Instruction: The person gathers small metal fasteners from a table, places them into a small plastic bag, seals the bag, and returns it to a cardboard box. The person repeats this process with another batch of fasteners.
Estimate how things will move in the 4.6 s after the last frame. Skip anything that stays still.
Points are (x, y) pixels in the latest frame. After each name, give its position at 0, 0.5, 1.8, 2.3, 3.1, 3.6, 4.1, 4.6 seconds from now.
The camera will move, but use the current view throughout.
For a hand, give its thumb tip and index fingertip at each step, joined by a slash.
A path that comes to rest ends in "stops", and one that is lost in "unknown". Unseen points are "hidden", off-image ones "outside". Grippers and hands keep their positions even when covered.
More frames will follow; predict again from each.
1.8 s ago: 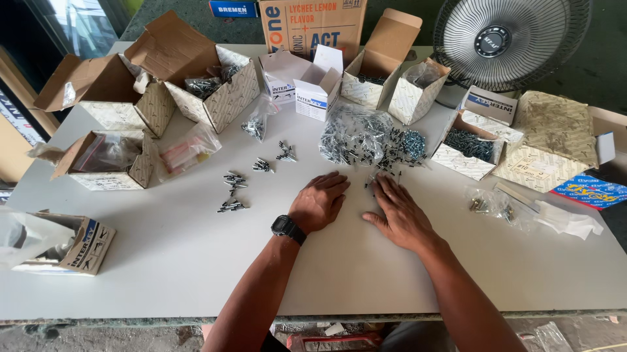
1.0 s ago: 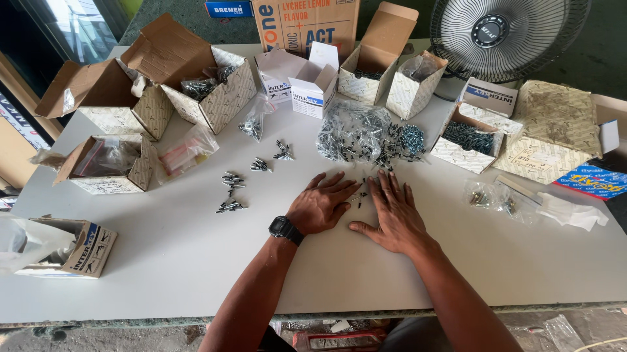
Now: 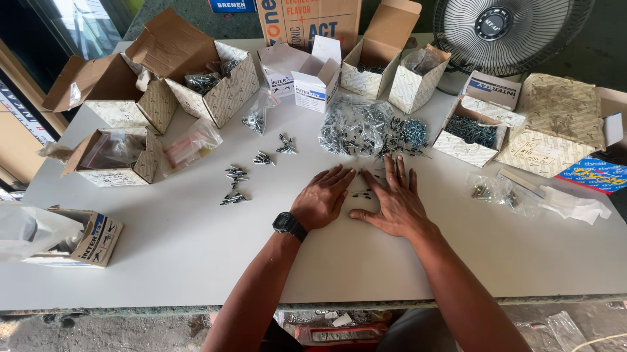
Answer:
left hand: (346, 192)/(356, 173) (345, 178)/(365, 165) (351, 200)/(353, 183) (344, 199)/(353, 181) (329, 182)/(336, 172) stops
right hand: (348, 215)/(365, 171) (362, 204)/(370, 186) (379, 204)/(372, 194) (370, 205)/(370, 194) (400, 183)/(397, 173) (387, 190)/(387, 183) (387, 192)/(383, 174) (388, 193)/(391, 174)

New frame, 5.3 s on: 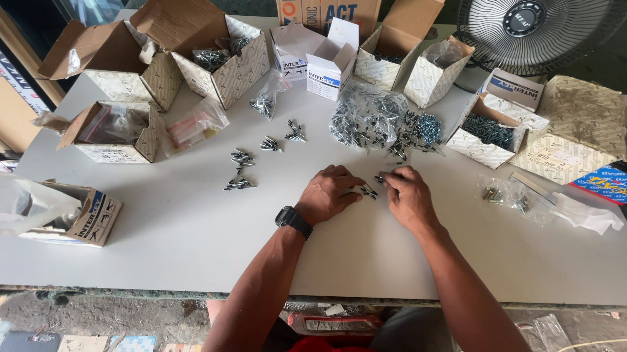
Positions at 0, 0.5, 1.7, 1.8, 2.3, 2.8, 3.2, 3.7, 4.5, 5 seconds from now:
bunch of black and silver rivets: (369, 190) (369, 190) (270, 164) (271, 167) (267, 161) (260, 158) (273, 161) (271, 156) (273, 160) (274, 161)
left hand: (362, 194)/(364, 182) (360, 194)/(360, 179) (261, 166)/(263, 166) (241, 173)/(247, 162) (240, 187)/(223, 164) (250, 174)/(250, 156) (268, 166)/(271, 156) (262, 148)/(268, 143) (265, 155)/(272, 150) (279, 109)/(253, 81)
right hand: (388, 183)/(380, 177) (374, 202)/(368, 183) (278, 170)/(275, 162) (287, 171)/(286, 155) (259, 188)/(292, 125) (260, 189)/(267, 130) (260, 179)/(262, 141) (259, 173)/(262, 139) (262, 171)/(265, 142) (265, 168)/(262, 149)

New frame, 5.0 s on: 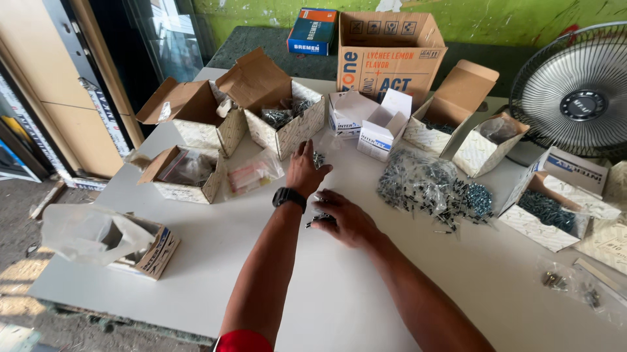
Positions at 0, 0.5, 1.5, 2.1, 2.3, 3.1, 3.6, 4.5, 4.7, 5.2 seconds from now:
small clear zip bag: (322, 153) (308, 169) (313, 186) (304, 172) (318, 180) (327, 188) (334, 194) (332, 193) (328, 186) (307, 178)
bunch of black and silver rivets: (322, 218) (321, 221) (332, 210) (328, 213) (329, 214) (349, 209) (347, 216) (345, 218) (345, 218) (327, 209)
left hand: (331, 168)/(311, 141) (304, 187)/(301, 159) (322, 200)/(319, 168) (323, 179)/(306, 156) (336, 196)/(322, 164) (341, 208)/(333, 171) (349, 214)/(345, 175) (348, 211)/(344, 176) (345, 202)/(336, 171) (325, 185)/(313, 160)
right hand: (314, 224)/(312, 205) (309, 227)/(307, 206) (337, 224)/(336, 187) (333, 219)/(327, 211) (337, 215)/(330, 210) (358, 191)/(358, 180) (346, 193)/(347, 181) (340, 197)/(347, 179) (353, 187)/(358, 173) (313, 227)/(330, 189)

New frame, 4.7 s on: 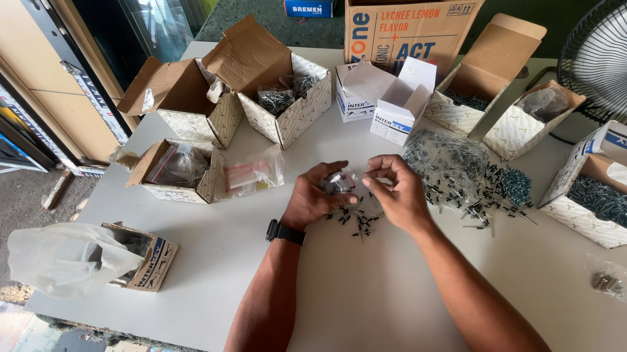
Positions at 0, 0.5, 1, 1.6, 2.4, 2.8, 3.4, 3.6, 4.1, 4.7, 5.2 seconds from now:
small clear zip bag: (338, 183) (314, 173) (312, 172) (331, 183) (337, 184) (338, 189) (341, 191) (341, 190) (311, 177) (308, 175) (307, 174)
bunch of black and silver rivets: (359, 219) (338, 211) (336, 211) (346, 219) (347, 223) (347, 223) (347, 223) (347, 223) (347, 223) (318, 223) (341, 220)
left hand: (359, 201)/(347, 163) (334, 181)/(320, 151) (330, 173)/(316, 150) (348, 199)/(336, 164) (346, 205)/(342, 172) (354, 210)/(350, 175) (357, 210)/(353, 179) (358, 211)/(355, 180) (321, 177)/(314, 150) (324, 171)/(312, 157) (321, 168)/(307, 155)
right hand: (368, 182)/(373, 165) (323, 230)/(341, 184) (338, 213)/(335, 210) (360, 232)/(337, 218) (372, 195)/(368, 186) (359, 187)/(360, 175) (360, 194)/(364, 178) (362, 189)/(363, 181) (357, 230)/(364, 197) (314, 236)/(307, 226) (329, 230)/(333, 211)

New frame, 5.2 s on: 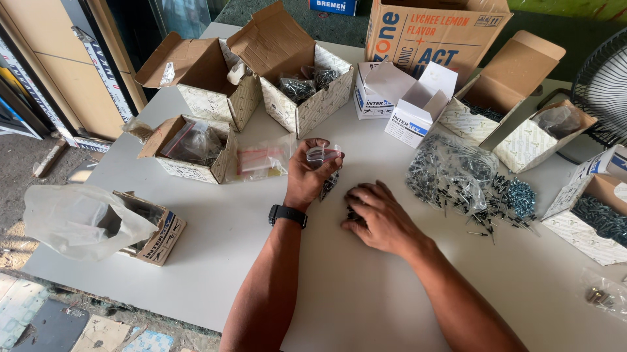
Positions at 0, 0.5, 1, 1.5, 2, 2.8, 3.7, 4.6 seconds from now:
small clear zip bag: (325, 164) (353, 177) (348, 171) (354, 176) (353, 177) (359, 181) (352, 177) (351, 169)
bunch of black and silver rivets: (354, 213) (363, 216) (356, 214) (356, 215) (372, 214) (373, 217) (377, 224) (377, 224)
left hand: (340, 160)/(327, 145) (362, 190)/(357, 162) (361, 184)/(355, 158) (364, 194)/(360, 165) (363, 194)/(362, 166) (368, 200)/(370, 170) (368, 198)/(366, 172) (365, 187)/(358, 161)
right hand: (341, 222)/(345, 204) (377, 246)/(370, 199) (365, 227)/(346, 207) (370, 219)/(360, 215) (376, 207)/(372, 199) (385, 190)/(384, 181) (372, 177)/(373, 166) (369, 217)/(364, 213)

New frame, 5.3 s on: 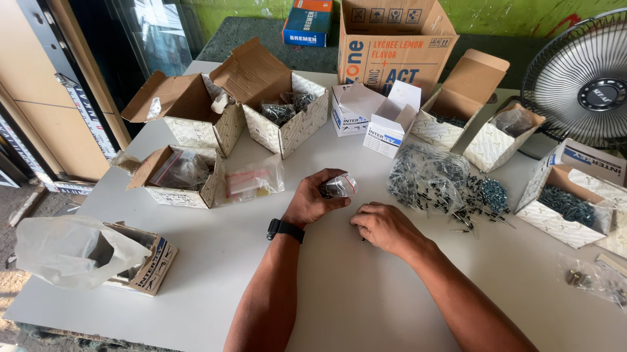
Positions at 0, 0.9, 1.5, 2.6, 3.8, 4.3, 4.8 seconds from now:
bunch of black and silver rivets: (361, 226) (361, 226) (356, 215) (377, 227) (366, 221) (372, 192) (348, 185)
right hand: (360, 224)/(357, 227) (359, 189)/(350, 170) (357, 224)/(353, 211) (353, 174)/(359, 150) (363, 225)/(362, 221) (370, 197)/(371, 197) (350, 184)/(348, 179)

